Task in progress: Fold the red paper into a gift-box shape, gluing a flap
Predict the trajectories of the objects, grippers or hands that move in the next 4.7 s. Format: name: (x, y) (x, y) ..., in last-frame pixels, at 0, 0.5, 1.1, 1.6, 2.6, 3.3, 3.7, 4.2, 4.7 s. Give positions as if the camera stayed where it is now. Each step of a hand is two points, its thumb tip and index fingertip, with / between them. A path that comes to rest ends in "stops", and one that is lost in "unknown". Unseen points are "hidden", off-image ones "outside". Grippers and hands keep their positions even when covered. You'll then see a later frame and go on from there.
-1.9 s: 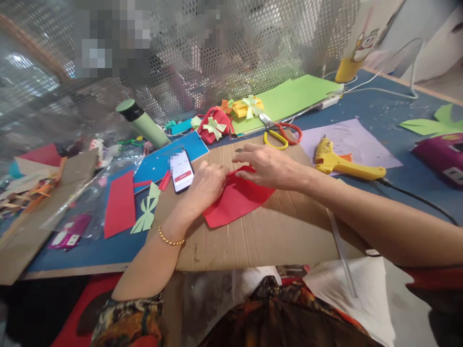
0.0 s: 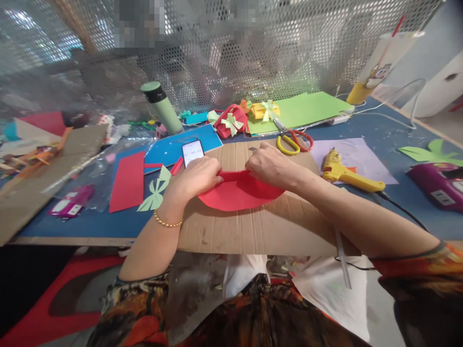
red paper sheet with curved edge and creases: (240, 191) (241, 192) (241, 193) (242, 195) (230, 196) (227, 195) (228, 191) (225, 189) (225, 152)
left hand: (216, 177)/(212, 184) (215, 173)/(217, 182) (222, 176)/(219, 184) (223, 171)/(218, 184) (213, 182)/(210, 185) (216, 174)/(216, 175) (219, 171)/(219, 172) (214, 175)/(212, 171) (175, 140)/(210, 125)
right hand: (256, 164)/(257, 173) (255, 164)/(255, 171) (242, 165)/(248, 176) (239, 170)/(244, 174) (229, 171)/(234, 174) (230, 171)/(224, 166) (229, 171)/(223, 164) (229, 167)/(228, 167) (237, 115)/(257, 135)

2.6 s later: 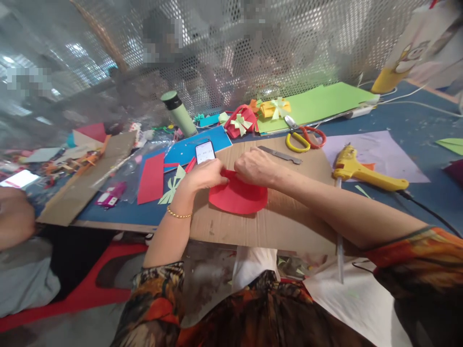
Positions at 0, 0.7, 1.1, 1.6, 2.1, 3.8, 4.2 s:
red paper sheet with curved edge and creases: (238, 193) (235, 191) (236, 188) (233, 186) (227, 151) (262, 171) (276, 180)
left hand: (222, 180)/(219, 182) (225, 171)/(226, 172) (227, 169)/(228, 170) (223, 172)/(221, 169) (179, 143)/(213, 128) (273, 168)/(273, 171) (282, 185)/(279, 181)
right hand: (237, 169)/(242, 172) (238, 169)/(233, 165) (237, 169)/(232, 162) (237, 165)/(236, 165) (239, 117)/(260, 134) (236, 134)/(253, 149) (227, 150)/(257, 152)

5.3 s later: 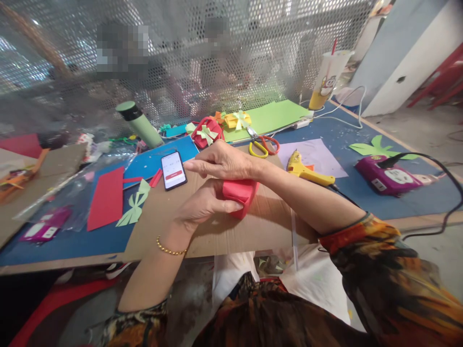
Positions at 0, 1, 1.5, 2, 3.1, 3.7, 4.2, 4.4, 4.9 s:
red paper sheet with curved edge and creases: (239, 195) (241, 195) (241, 195) (237, 186) (209, 173) (212, 180) (217, 181) (228, 191) (233, 196)
left hand: (245, 206)/(246, 194) (249, 207)/(247, 186) (249, 206)/(246, 188) (242, 199)/(236, 187) (217, 166)/(222, 167) (218, 166)/(218, 181) (228, 176)/(223, 191) (233, 190)/(233, 197) (236, 195)/(237, 197)
right hand: (176, 167)/(211, 175) (179, 168)/(211, 176) (184, 168)/(212, 175) (185, 154)/(220, 156) (219, 164)/(220, 165) (221, 170)/(212, 164) (226, 158)/(211, 152) (228, 165)/(215, 171) (228, 171)/(229, 178)

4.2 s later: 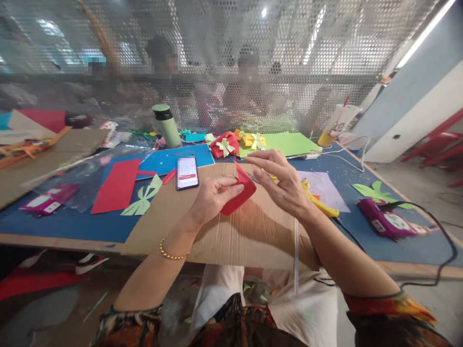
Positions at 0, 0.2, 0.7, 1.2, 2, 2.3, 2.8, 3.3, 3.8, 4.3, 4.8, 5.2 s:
red paper sheet with curved edge and creases: (239, 190) (247, 201) (249, 207) (251, 201) (244, 185) (217, 156) (226, 183) (234, 183) (233, 186) (232, 187) (234, 190) (238, 193)
left hand: (251, 187)/(241, 200) (252, 201)/(250, 208) (254, 206)/(252, 209) (254, 194)/(254, 195) (241, 173)/(239, 175) (227, 173)/(233, 182) (241, 198)/(244, 203) (231, 204)/(235, 203) (199, 197)/(210, 190) (215, 197)/(220, 200) (219, 204)/(218, 210) (220, 210)/(221, 214)
right hand: (253, 171)/(238, 163) (253, 178)/(238, 180) (249, 183)/(247, 189) (251, 177)/(247, 180) (260, 159)/(253, 161) (263, 161)/(257, 161) (245, 189)/(240, 196) (245, 207)/(241, 202) (248, 208)/(242, 212) (250, 210)/(246, 212) (258, 213)/(255, 218) (264, 215)/(260, 222)

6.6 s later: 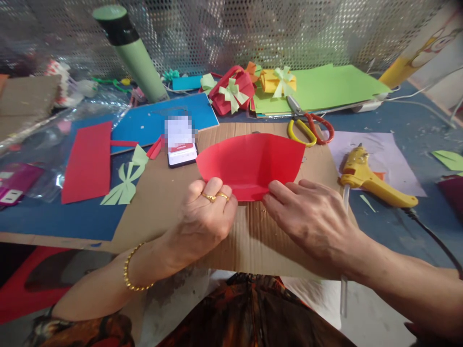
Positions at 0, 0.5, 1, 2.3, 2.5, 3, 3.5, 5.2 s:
red paper sheet with curved edge and creases: (251, 167) (257, 170) (252, 164) (241, 169) (245, 169) (245, 169) (249, 173) (246, 166)
left hand: (225, 193)/(227, 206) (230, 196)/(231, 202) (232, 180)/(229, 198) (228, 172)/(229, 176) (233, 177)/(227, 185) (233, 174)/(225, 187) (233, 180)/(224, 190) (232, 180)/(222, 194)
right hand: (279, 198)/(276, 212) (278, 201)/(276, 215) (280, 191)/(277, 204) (248, 171)/(250, 179) (251, 174)/(251, 183) (245, 177)/(246, 184) (266, 153)/(265, 169) (257, 181)/(268, 189)

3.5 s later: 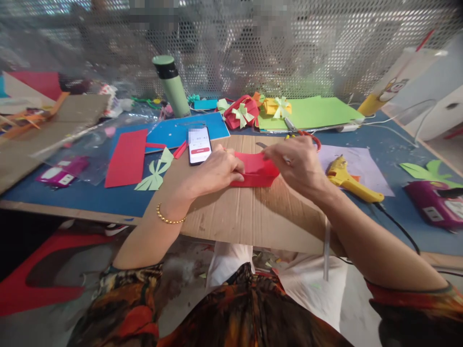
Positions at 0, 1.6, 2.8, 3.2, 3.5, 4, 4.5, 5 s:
red paper sheet with curved edge and creases: (253, 170) (251, 164) (255, 160) (254, 156) (258, 166) (256, 166) (255, 175) (258, 176)
left hand: (240, 176)/(233, 183) (240, 174)/(231, 185) (252, 172)/(243, 184) (257, 180)/(249, 183) (256, 175)/(248, 183) (254, 177)/(252, 188) (256, 192)/(259, 205) (261, 196)/(251, 204)
right hand: (266, 154)/(265, 167) (259, 177)/(267, 185) (256, 178)/(263, 185) (258, 177)/(265, 185) (289, 138)/(286, 149) (270, 155)/(268, 157) (272, 165)/(273, 159) (269, 165)/(268, 159)

